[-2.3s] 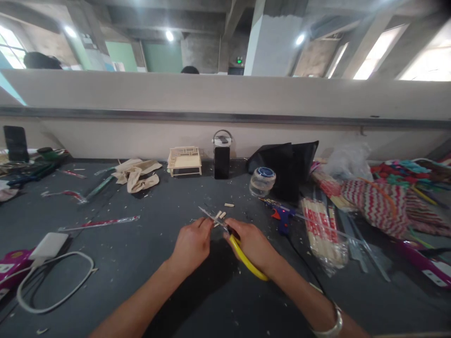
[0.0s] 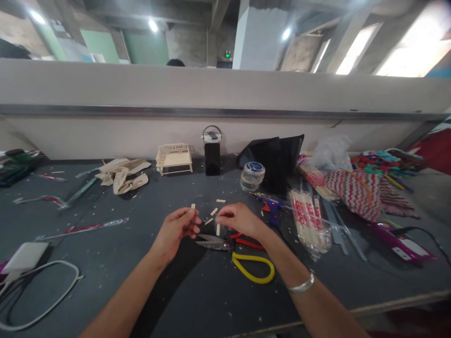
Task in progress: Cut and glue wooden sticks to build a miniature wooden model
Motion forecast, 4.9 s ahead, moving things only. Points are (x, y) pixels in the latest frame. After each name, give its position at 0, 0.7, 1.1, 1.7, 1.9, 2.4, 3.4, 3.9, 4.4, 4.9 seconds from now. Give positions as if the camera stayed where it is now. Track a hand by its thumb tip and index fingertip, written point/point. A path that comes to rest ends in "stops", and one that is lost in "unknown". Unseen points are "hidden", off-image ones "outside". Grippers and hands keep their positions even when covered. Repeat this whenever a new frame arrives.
short wooden stick piece: (193, 208) (183, 204) (196, 209) (199, 211) (204, 215) (207, 224) (207, 226) (198, 214) (189, 206) (183, 204)
short wooden stick piece: (209, 221) (209, 221) (200, 213) (202, 212) (206, 216) (210, 225) (209, 226) (200, 215) (191, 206) (185, 204)
left hand: (197, 211)/(198, 214) (189, 207)/(190, 209) (201, 213)/(204, 212) (203, 215)/(206, 216) (207, 217)/(210, 223) (211, 222)/(215, 231) (211, 220)/(211, 230) (203, 214)/(205, 220) (194, 208)/(197, 211) (188, 206)/(192, 208)
right hand: (219, 217)/(219, 220) (213, 218)/(209, 219) (204, 214)/(204, 217) (204, 215)/(209, 221) (210, 211)/(208, 208) (208, 217)/(208, 220) (207, 217)/(204, 219) (223, 214)/(222, 217) (274, 197)/(279, 199) (268, 206)/(271, 210)

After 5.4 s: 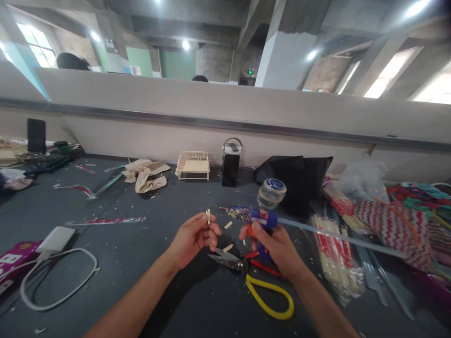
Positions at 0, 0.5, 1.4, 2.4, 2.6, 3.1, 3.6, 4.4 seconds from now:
blue hot glue gun: (261, 223) (254, 223) (251, 225) stops
short wooden stick piece: (208, 216) (213, 219) (215, 221) stops
short wooden stick piece: (209, 216) (214, 219) (216, 221) stops
left hand: (209, 216)/(215, 221) (213, 219)/(220, 226) (215, 221)/(221, 226) stops
right hand: (253, 222)/(245, 223) (246, 231)/(242, 216) stops

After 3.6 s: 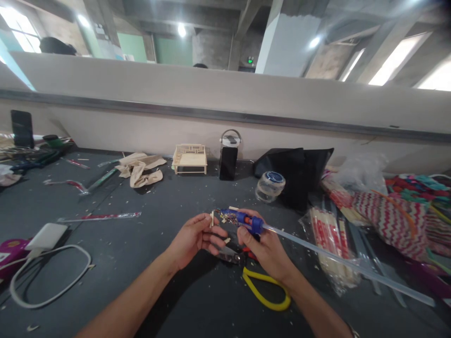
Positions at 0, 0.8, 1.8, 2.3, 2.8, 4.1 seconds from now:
right hand: (241, 227)/(238, 212) (241, 227)/(238, 212) (240, 227)/(237, 215) (239, 228)/(237, 217) (238, 229)/(236, 218) (237, 232)/(235, 223)

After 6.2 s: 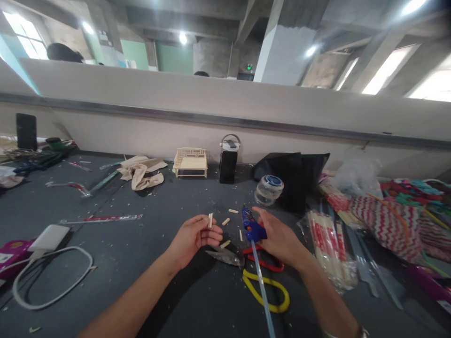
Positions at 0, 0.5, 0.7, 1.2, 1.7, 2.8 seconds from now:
short wooden stick piece: (210, 220) (213, 222) (217, 227) (223, 231) (224, 233) (222, 228)
short wooden stick piece: (211, 220) (214, 222) (219, 227) (224, 231) (225, 233) (224, 228)
left hand: (213, 219)/(216, 224) (214, 221)/(219, 225) (219, 226)/(224, 231) (226, 231)/(228, 235) (228, 232)/(230, 238) (223, 229)/(228, 232)
right hand: (260, 236)/(253, 209) (257, 231)/(252, 211) (242, 230)/(241, 211) (227, 241)/(225, 224) (226, 240)/(223, 228) (225, 238)/(223, 222)

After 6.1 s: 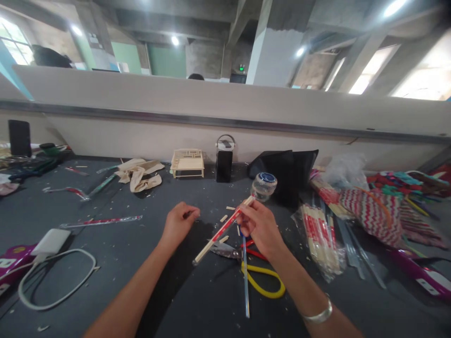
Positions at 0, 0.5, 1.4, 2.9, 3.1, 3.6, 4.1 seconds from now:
red and clear plastic chopstick wrapper: (224, 228) (229, 231) (231, 215) (228, 219) (233, 216) (224, 228) (180, 214)
long wooden chopstick: (223, 228) (225, 234) (229, 215) (224, 221) (229, 219) (237, 215) (244, 210)
long wooden chopstick: (225, 230) (228, 235) (230, 217) (227, 222) (231, 219) (240, 217) (249, 212)
left hand: (197, 211)/(199, 213) (199, 210)/(198, 202) (191, 209)/(199, 206) (216, 218)/(222, 223) (224, 223)/(224, 236) (226, 226)/(225, 240) (165, 207)/(163, 198)
right hand: (240, 204)/(242, 208) (237, 210)/(241, 214) (247, 205)/(250, 206) (242, 205)/(243, 209) (248, 202)/(244, 209) (251, 203)/(242, 202) (272, 192)/(267, 195)

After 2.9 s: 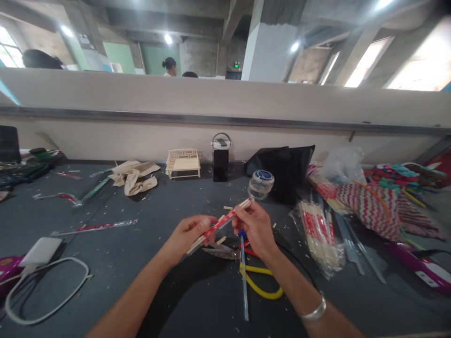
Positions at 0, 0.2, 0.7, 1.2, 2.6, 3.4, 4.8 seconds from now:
short wooden stick piece: hidden hidden hidden (196, 231) hidden (201, 223) (211, 232)
short wooden stick piece: hidden hidden hidden (197, 232) hidden (202, 224) (211, 232)
red and clear plastic chopstick wrapper: (221, 223) (225, 220) (216, 233) (174, 218) (159, 233) stops
long wooden chopstick: (220, 223) (224, 220) (232, 217) (241, 211) (241, 209) (225, 212) (226, 212)
long wooden chopstick: (221, 225) (226, 222) (234, 219) (243, 212) (279, 228) stops
left hand: (211, 220)/(218, 224) (219, 226)/(220, 238) (221, 229)/(221, 243) (160, 211)/(158, 202) (220, 228)/(218, 232) (195, 227)/(196, 228) (211, 236)/(209, 239)
right hand: (238, 206)/(239, 210) (243, 203)/(240, 210) (246, 204)/(238, 203) (269, 191)/(263, 194) (231, 213)/(224, 215) (234, 216)/(223, 210) (233, 215)/(226, 211)

